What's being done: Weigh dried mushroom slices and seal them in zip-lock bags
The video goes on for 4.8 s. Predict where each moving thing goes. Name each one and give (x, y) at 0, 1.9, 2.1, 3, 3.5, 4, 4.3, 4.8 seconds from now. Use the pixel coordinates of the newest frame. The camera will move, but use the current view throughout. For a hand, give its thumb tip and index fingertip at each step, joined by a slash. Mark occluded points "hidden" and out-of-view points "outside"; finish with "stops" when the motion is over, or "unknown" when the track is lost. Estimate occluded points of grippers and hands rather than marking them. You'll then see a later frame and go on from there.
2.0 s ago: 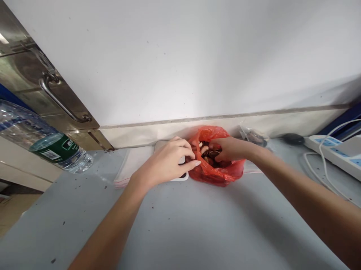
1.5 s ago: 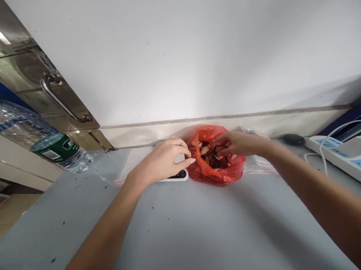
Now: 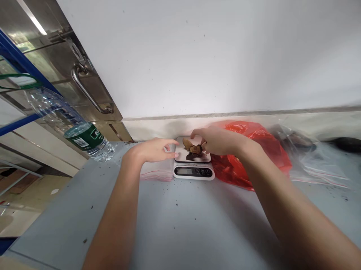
clear zip-lock bag: hidden hidden hidden hidden hidden (158, 159) (164, 151) (171, 145)
left hand: (179, 154)/(178, 146) (154, 163)/(160, 161) (155, 163)/(160, 162) (155, 160)/(162, 161) (154, 160)/(161, 160) (158, 151)/(163, 148) (168, 134)/(168, 120) (192, 162)/(187, 117)
right hand: (206, 149)/(193, 148) (233, 152)/(231, 148) (233, 152)/(234, 149) (197, 145)/(193, 149) (204, 140)/(200, 145) (195, 129)/(187, 130) (175, 141)/(180, 153) (176, 136)/(183, 139)

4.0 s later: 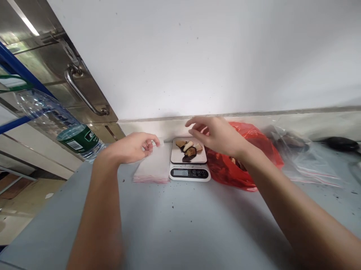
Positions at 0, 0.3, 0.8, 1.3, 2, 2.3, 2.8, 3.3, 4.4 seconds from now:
clear zip-lock bag: (153, 160) (159, 153) (166, 147) (161, 154) (156, 156) (159, 156) (165, 159) (162, 156) (158, 156)
handful of dried mushroom slices: (189, 149) (189, 149) (189, 149) (189, 149) (185, 147) (188, 147) (190, 139) (152, 167) (149, 167)
left hand: (153, 153)/(159, 149) (163, 136)/(163, 122) (186, 164)/(182, 118) (176, 165)/(170, 140) (170, 163)/(165, 142) (174, 167)/(169, 147) (183, 170)/(176, 152) (181, 163)/(174, 145) (177, 160)/(170, 146)
right hand: (190, 131)/(183, 131) (170, 142)/(175, 154) (170, 137)/(178, 140) unknown

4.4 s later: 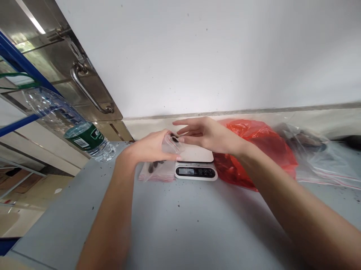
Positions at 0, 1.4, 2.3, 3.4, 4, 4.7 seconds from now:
clear zip-lock bag: (164, 154) (205, 144) (211, 145) (207, 147) (218, 146) (309, 146)
handful of dried mushroom slices: (155, 165) (204, 161) (215, 160) (205, 160) (217, 160) (310, 141)
left hand: (183, 158)/(175, 144) (196, 121)/(193, 135) (204, 126)/(201, 134) (198, 127)/(200, 136) (222, 114)/(217, 114) (260, 145)/(265, 153)
right hand: (180, 138)/(169, 129) (231, 136)/(260, 136) (219, 129)/(239, 136) (215, 136)/(231, 142) (228, 147)/(225, 154) (308, 161)/(293, 158)

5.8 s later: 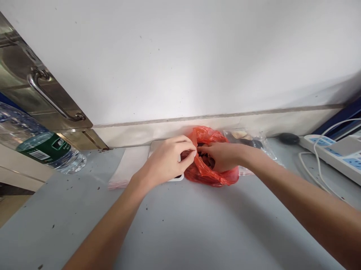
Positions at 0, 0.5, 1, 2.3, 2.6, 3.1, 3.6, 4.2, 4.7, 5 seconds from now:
handful of dried mushroom slices: hidden hidden (209, 150) (150, 157) stops
left hand: (191, 151)/(196, 159) (190, 151)/(195, 158) (185, 148)/(189, 155) (142, 159)/(145, 153) (143, 160)/(145, 153) (129, 183)/(136, 168) (127, 177)/(133, 176) (124, 174)/(125, 174) (127, 158)/(133, 156) (128, 150)/(133, 143)
right hand: (217, 166)/(198, 159) (213, 162)/(200, 159) (218, 149)/(205, 154) (162, 152)/(160, 153) (163, 145)/(162, 144) unknown

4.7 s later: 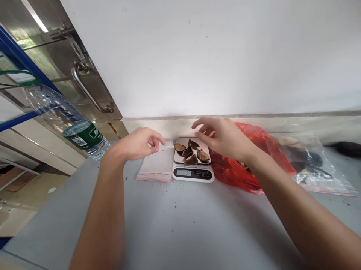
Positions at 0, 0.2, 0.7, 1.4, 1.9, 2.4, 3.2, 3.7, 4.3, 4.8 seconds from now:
clear zip-lock bag: (156, 159) (160, 155) (165, 153) (160, 156) (162, 157) (162, 157) (157, 156) (158, 155) (160, 154) (162, 155)
handful of dried mushroom slices: (192, 153) (192, 153) (192, 153) (192, 153) (192, 153) (192, 153) (192, 153) (182, 148) (193, 146) (199, 148)
left hand: (159, 151)/(162, 149) (162, 143)/(165, 136) (184, 162)/(181, 116) (169, 170)/(170, 145) (170, 170)/(172, 145) (171, 170)/(174, 148) (166, 166)/(167, 147) (166, 165)/(166, 148) (176, 165)/(172, 146) (180, 166)/(175, 146)
right hand: (198, 136)/(190, 134) (183, 143)/(172, 141) (171, 145)/(174, 146) (200, 153)/(197, 163) unknown

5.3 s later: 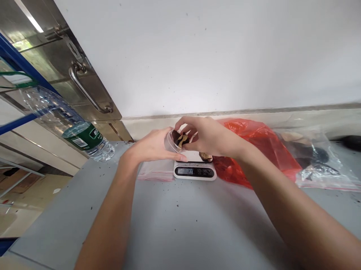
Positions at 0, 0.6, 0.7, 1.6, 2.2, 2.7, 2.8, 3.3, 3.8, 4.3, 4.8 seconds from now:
clear zip-lock bag: (164, 152) (155, 149) (152, 149) (160, 153) (171, 155) (169, 150) (172, 146) (201, 145) (209, 147) (213, 151) (216, 152)
handful of dried mushroom slices: (180, 139) (155, 152) (149, 154) (154, 163) (156, 167) (163, 162) (166, 160) (200, 155) (206, 155) (211, 157) (212, 158)
left hand: (188, 160)/(181, 141) (173, 149)/(168, 137) (166, 145)/(161, 130) (182, 159)/(177, 137) (193, 166)/(185, 143) (196, 152)/(188, 133) (195, 147)/(190, 128) (209, 133)/(205, 127) (199, 133)/(195, 136) (197, 130)/(195, 139) (202, 134)/(201, 139)
right hand: (184, 146)/(176, 135) (176, 135)/(171, 134) (175, 146)/(170, 146) (177, 143)/(172, 146) (208, 157)/(203, 156) (181, 136)/(181, 130) (184, 124)/(181, 123) (197, 122)/(222, 126) (229, 135)/(244, 141) (228, 140)/(237, 144) (224, 136)/(249, 143)

